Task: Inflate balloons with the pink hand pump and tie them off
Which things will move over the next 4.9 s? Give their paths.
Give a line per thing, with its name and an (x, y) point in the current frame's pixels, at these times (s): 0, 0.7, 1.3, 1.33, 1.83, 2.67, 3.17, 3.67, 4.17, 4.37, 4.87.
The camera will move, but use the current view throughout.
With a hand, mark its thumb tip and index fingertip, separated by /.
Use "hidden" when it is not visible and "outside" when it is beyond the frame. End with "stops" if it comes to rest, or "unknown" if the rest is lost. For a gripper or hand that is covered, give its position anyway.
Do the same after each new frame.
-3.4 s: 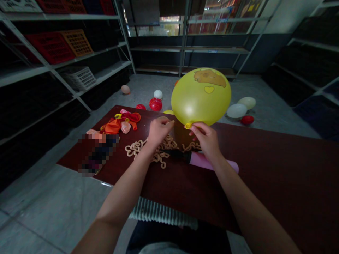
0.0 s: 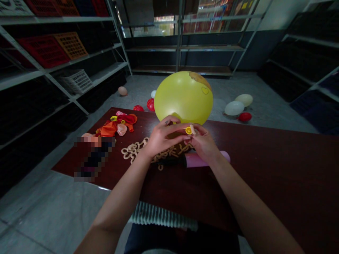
yellow balloon with cartoon print: (184, 99) (186, 103) (179, 100) (179, 100) (195, 103) (196, 100) (175, 101) (168, 106) (188, 100) (190, 102) (193, 101)
beige curved balloon clip: (192, 130) (189, 133) (190, 128) (190, 128) (180, 131) (189, 138) (195, 136) (194, 139) (194, 137) (192, 135) (173, 128)
left hand: (187, 138)/(190, 125) (181, 133)/(184, 129) (182, 128)/(186, 129) (182, 127)/(185, 128) (175, 117)/(180, 120) (177, 120)/(179, 119) (187, 135)/(189, 132) (190, 140)/(194, 137) (187, 133)/(188, 130) (185, 131)/(185, 129) (174, 121)/(174, 122)
right hand: (189, 130)/(188, 128) (182, 135)/(181, 123) (194, 128)/(191, 127) (195, 127)/(192, 127) (177, 137)/(175, 131) (190, 126)/(185, 133) (195, 123)/(194, 128) (192, 126)/(192, 132) (192, 126)/(191, 136) (191, 127)/(188, 135) (183, 135)/(182, 135)

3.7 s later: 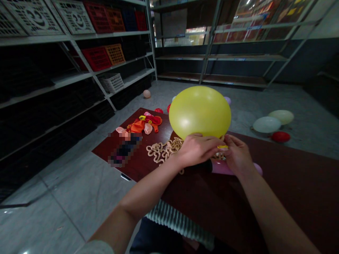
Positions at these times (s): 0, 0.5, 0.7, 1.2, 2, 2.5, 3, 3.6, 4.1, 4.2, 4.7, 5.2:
yellow balloon with cartoon print: (200, 113) (222, 110) (225, 111) (228, 111) (223, 110) (221, 110) (220, 109) (219, 108) (228, 110) (227, 110) (224, 110) (214, 109)
beige curved balloon clip: (224, 150) (225, 148) (222, 145) (201, 135) (212, 144) (212, 138) (213, 130) (212, 129) (214, 130) (213, 129) (213, 127) (211, 130)
left hand: (221, 149)/(226, 147) (217, 142)/(217, 139) (214, 139)/(214, 137) (203, 128)/(202, 129) (215, 139)/(218, 137) (210, 132)/(205, 137) (216, 140)/(224, 134) (213, 137)/(213, 136) (216, 137)/(215, 138) (216, 138)/(215, 137) (211, 140)/(213, 133) (214, 140)/(215, 139)
right hand: (223, 136)/(221, 142) (224, 136)/(221, 145) (222, 136)/(217, 144) (211, 143)/(210, 143) (214, 142)/(212, 138) (210, 142)/(208, 142) (218, 137)/(216, 138) (217, 138)/(216, 137) (218, 139)/(216, 136) (219, 137)/(216, 136) (217, 137)/(216, 137) (218, 140)/(219, 137)

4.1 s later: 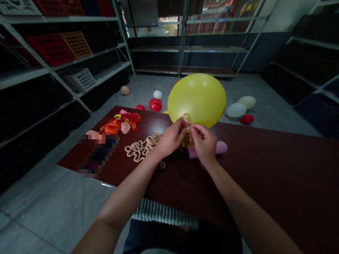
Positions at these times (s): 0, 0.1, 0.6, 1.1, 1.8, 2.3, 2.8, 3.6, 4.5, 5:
yellow balloon with cartoon print: (197, 100) (196, 100) (193, 100) (184, 100) (195, 102) (190, 102) (174, 103) (176, 105) (216, 65) (226, 44)
beige curved balloon clip: (187, 121) (186, 120) (186, 118) (184, 121) (180, 120) (185, 126) (186, 131) (190, 132) (197, 84) hidden
pink hand pump: (194, 152) (194, 152) (194, 152) (194, 152) (194, 152) (194, 152) (194, 152) (194, 152) (199, 150) (201, 150)
left hand: (189, 128)/(189, 129) (190, 128)/(189, 128) (186, 131)/(186, 124) (187, 131)/(188, 130) (184, 125)/(180, 126) (188, 128)/(185, 134) (197, 142)/(184, 149) (199, 144)/(185, 152) (202, 93)/(198, 94) (206, 78)/(201, 63)

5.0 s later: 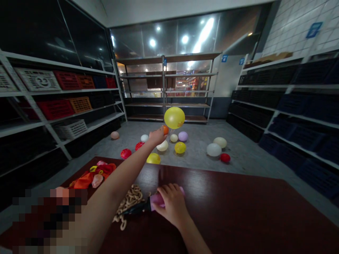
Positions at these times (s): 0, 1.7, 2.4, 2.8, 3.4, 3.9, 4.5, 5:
pink hand pump: (158, 201) (148, 207) (165, 195) (171, 192) (159, 204) (156, 217) (157, 216) (158, 214)
peach balloon: (61, 194) (98, 170) (154, 179) (159, 184) (142, 172) (129, 165) (131, 165) (134, 166)
left hand: (167, 136)/(163, 126) (97, 164)/(98, 165) (152, 172)/(149, 167) (157, 177)/(160, 195) (147, 169)/(149, 166) (134, 164)/(134, 162) (136, 163)/(138, 162) (142, 165)/(144, 162)
right hand: (154, 204)/(157, 194) (150, 187)/(142, 193) (172, 177)/(158, 182) (179, 176)/(161, 178) (164, 183)/(151, 189) (153, 193)/(143, 201) (153, 194)/(143, 203) (155, 192)/(145, 199)

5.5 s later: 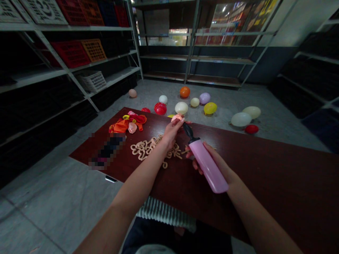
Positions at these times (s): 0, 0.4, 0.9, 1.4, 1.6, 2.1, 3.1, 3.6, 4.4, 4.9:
pink hand pump: (207, 162) (206, 161) (207, 162) (207, 164) (206, 164) (198, 166) (197, 146) (197, 145) (188, 145) (189, 143)
peach balloon: (178, 119) (181, 118) (182, 119) (181, 119) (179, 119) (166, 126) (133, 119) (143, 121) (146, 120) (135, 120)
left hand: (185, 119)/(186, 118) (183, 118)/(190, 122) (186, 120)/(192, 124) (187, 123)/(194, 124) (183, 117)/(194, 120) (178, 115)/(183, 120) (146, 113)/(148, 123) (157, 118)/(158, 127) (161, 118)/(163, 128) (150, 116)/(151, 124)
right hand: (202, 143)/(188, 148) (202, 144)/(188, 148) (203, 143)/(189, 147) (203, 144)/(190, 149) (202, 144)/(189, 150) (189, 158)/(187, 157) (201, 152)/(204, 142) (199, 151)/(200, 141) (193, 154)/(197, 142) (198, 151)/(201, 141)

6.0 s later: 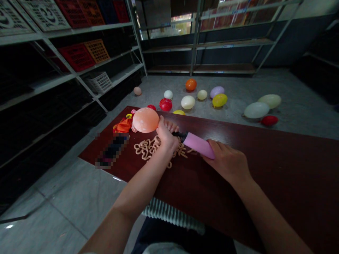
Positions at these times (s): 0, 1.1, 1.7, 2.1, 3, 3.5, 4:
pink hand pump: (196, 144) (200, 141) (203, 141) (200, 143) (193, 141) (196, 141) (203, 143)
peach balloon: (146, 120) (133, 119) (125, 120) (134, 120) (140, 115) (124, 116) (120, 114)
left hand: (164, 115)/(165, 128) (150, 113)/(151, 122) (141, 109)/(145, 123) (153, 114)/(155, 124) (159, 111)/(162, 123) (132, 108)/(144, 118) (134, 107)/(144, 118)
right hand: (205, 152)/(208, 143) (211, 148)/(214, 137) (216, 149)/(217, 138) (211, 150)/(212, 140) (200, 150)/(203, 139) (204, 151)/(208, 137) (210, 153)/(214, 139)

